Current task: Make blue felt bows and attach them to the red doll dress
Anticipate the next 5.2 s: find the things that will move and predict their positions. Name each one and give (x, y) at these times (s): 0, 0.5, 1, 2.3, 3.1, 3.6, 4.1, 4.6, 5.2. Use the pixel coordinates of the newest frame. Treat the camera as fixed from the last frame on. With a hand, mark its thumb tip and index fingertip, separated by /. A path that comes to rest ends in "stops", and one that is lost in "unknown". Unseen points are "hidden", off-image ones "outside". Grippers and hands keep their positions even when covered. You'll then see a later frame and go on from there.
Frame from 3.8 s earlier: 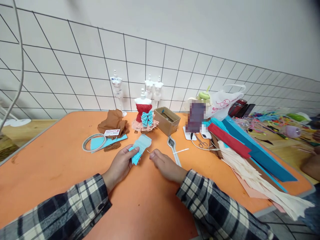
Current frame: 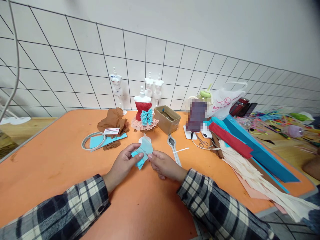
folded blue felt strip: (140, 159) (141, 161) (140, 162) (141, 162) (140, 164) (140, 165) (119, 145) (116, 147) (112, 150)
light blue felt square: hidden hidden hidden hidden (148, 146) (148, 147) (152, 148) (136, 163) (143, 167)
black thread snips: (150, 156) (150, 157) (151, 157) (148, 155) (149, 157) (148, 157) (147, 176) (143, 176) (153, 160)
left hand: (145, 153)/(143, 148) (145, 154)/(145, 150) (143, 153)/(144, 149) (144, 154)/(144, 146) (144, 156)/(146, 147) (145, 157)/(147, 148) (126, 145)/(127, 138) (132, 151)/(135, 149) (140, 174)/(145, 165)
right hand: (148, 154)/(148, 161) (147, 156)/(144, 159) (148, 155)/(148, 161) (146, 155)/(149, 162) (146, 155)/(149, 164) (147, 155)/(149, 163) (143, 184)/(144, 176) (141, 176)/(142, 167) (157, 152)/(158, 154)

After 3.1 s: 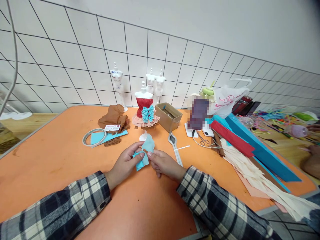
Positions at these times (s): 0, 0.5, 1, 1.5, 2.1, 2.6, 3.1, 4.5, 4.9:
folded blue felt strip: (141, 161) (141, 161) (119, 142) (119, 143) stops
light blue felt square: (149, 143) (149, 144) (153, 145) (136, 159) (144, 163) (140, 163) (139, 165) stops
black thread snips: (150, 153) (149, 154) (147, 173) (143, 172) (154, 156) (159, 156) stops
left hand: (145, 153)/(147, 144) (146, 154)/(148, 145) (126, 142)/(127, 135) (132, 148)/(136, 146) (141, 171)/(146, 162) (142, 168)/(144, 164) (141, 167)/(145, 163) (152, 157)/(152, 160) (137, 140)/(140, 138)
right hand: (146, 152)/(149, 161) (148, 152)/(149, 160) (143, 181)/(145, 173) (141, 173)/(143, 163) (158, 150)/(158, 151) (191, 144)/(186, 142) (188, 148)/(188, 149) (155, 160)/(155, 159) (151, 163)/(155, 146)

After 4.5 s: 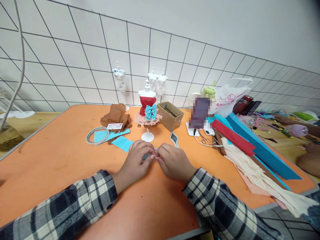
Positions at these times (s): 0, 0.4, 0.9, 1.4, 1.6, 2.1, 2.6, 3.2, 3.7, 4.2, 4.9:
long white tape strip: hidden hidden (166, 143) (165, 145) (174, 142) (177, 146) hidden hidden hidden (179, 145) (179, 145)
short white tape piece: hidden hidden hidden hidden hidden hidden hidden (151, 149) (149, 147) (147, 144) (144, 146)
left hand: (155, 154)/(155, 157) (140, 138)/(143, 136) (156, 167)/(162, 144) (158, 166)/(164, 146) (156, 160)/(159, 140) (157, 163)/(164, 148) (157, 165)/(166, 152) (150, 148)/(153, 151) (150, 148)/(149, 156) (147, 145)/(147, 151) (142, 146)/(142, 152)
right hand: (157, 157)/(158, 157) (154, 160)/(157, 143) (166, 144)/(174, 127) (167, 143)/(172, 127) (175, 141)/(178, 127) (176, 146)/(182, 130) (177, 145)/(177, 131) (170, 142)/(166, 132) (158, 153)/(151, 150) (155, 155)/(148, 145) (151, 157)/(147, 144)

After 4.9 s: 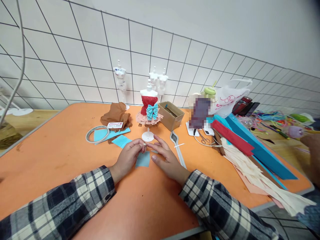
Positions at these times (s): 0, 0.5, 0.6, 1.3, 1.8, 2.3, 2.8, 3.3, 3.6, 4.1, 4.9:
short white tape piece: (145, 145) (152, 148) (152, 148) (153, 148) (153, 148) (152, 148) (153, 147) (153, 149) (153, 148) (153, 149) (154, 150)
left hand: (143, 145)/(143, 151) (153, 150)/(156, 153) (153, 150)/(156, 153) (152, 149)/(153, 153) (153, 151)/(156, 153) (151, 150)/(154, 152) (151, 152)/(153, 157) (153, 149)/(155, 153) (152, 151)/(153, 157) (152, 152)/(155, 156) (155, 157)/(157, 155)
right hand: (152, 156)/(148, 143) (159, 153)/(152, 147) (159, 153)/(151, 148) (158, 150)/(152, 145) (159, 148)/(153, 146) (157, 153)/(150, 147) (156, 155)/(149, 149) (158, 152)/(151, 146) (156, 155)/(150, 149) (157, 152)/(151, 149) (159, 151)/(156, 151)

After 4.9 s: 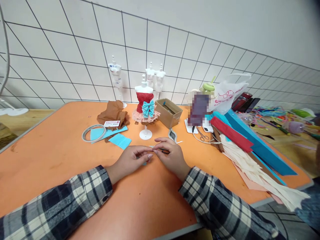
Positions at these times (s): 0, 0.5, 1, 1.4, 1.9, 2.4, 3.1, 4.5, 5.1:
left hand: (153, 155)/(155, 153) (154, 152)/(154, 153) (152, 149)/(153, 151) (151, 150)/(154, 151) (153, 151)/(157, 150) (155, 153)/(157, 158) (152, 152)/(154, 155) (152, 152)/(153, 157) (150, 158)/(154, 161)
right hand: (156, 150)/(153, 149) (154, 150)/(154, 150) (160, 148)/(155, 143) (158, 153)/(151, 152) (159, 148)/(157, 149) (157, 150)/(155, 148) (155, 152)/(151, 152) (156, 150)/(154, 147) (156, 156)/(154, 157)

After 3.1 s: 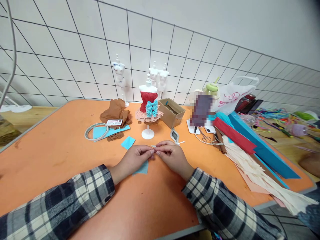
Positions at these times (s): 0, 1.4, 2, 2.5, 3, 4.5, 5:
short white tape piece: (154, 147) (155, 148) (154, 154) (155, 155) (159, 152) (175, 110) hidden
left hand: (155, 151)/(156, 155) (154, 152)/(156, 156) (153, 158)/(156, 161) (152, 158)/(154, 162) (153, 159)/(158, 161) (152, 156)/(155, 158) (152, 155)/(155, 157)
right hand: (157, 152)/(153, 151) (159, 150)/(156, 147) (158, 155)/(156, 156) (158, 155)/(155, 156) (160, 151)/(160, 153) (177, 109)/(178, 110) (180, 114)/(175, 113)

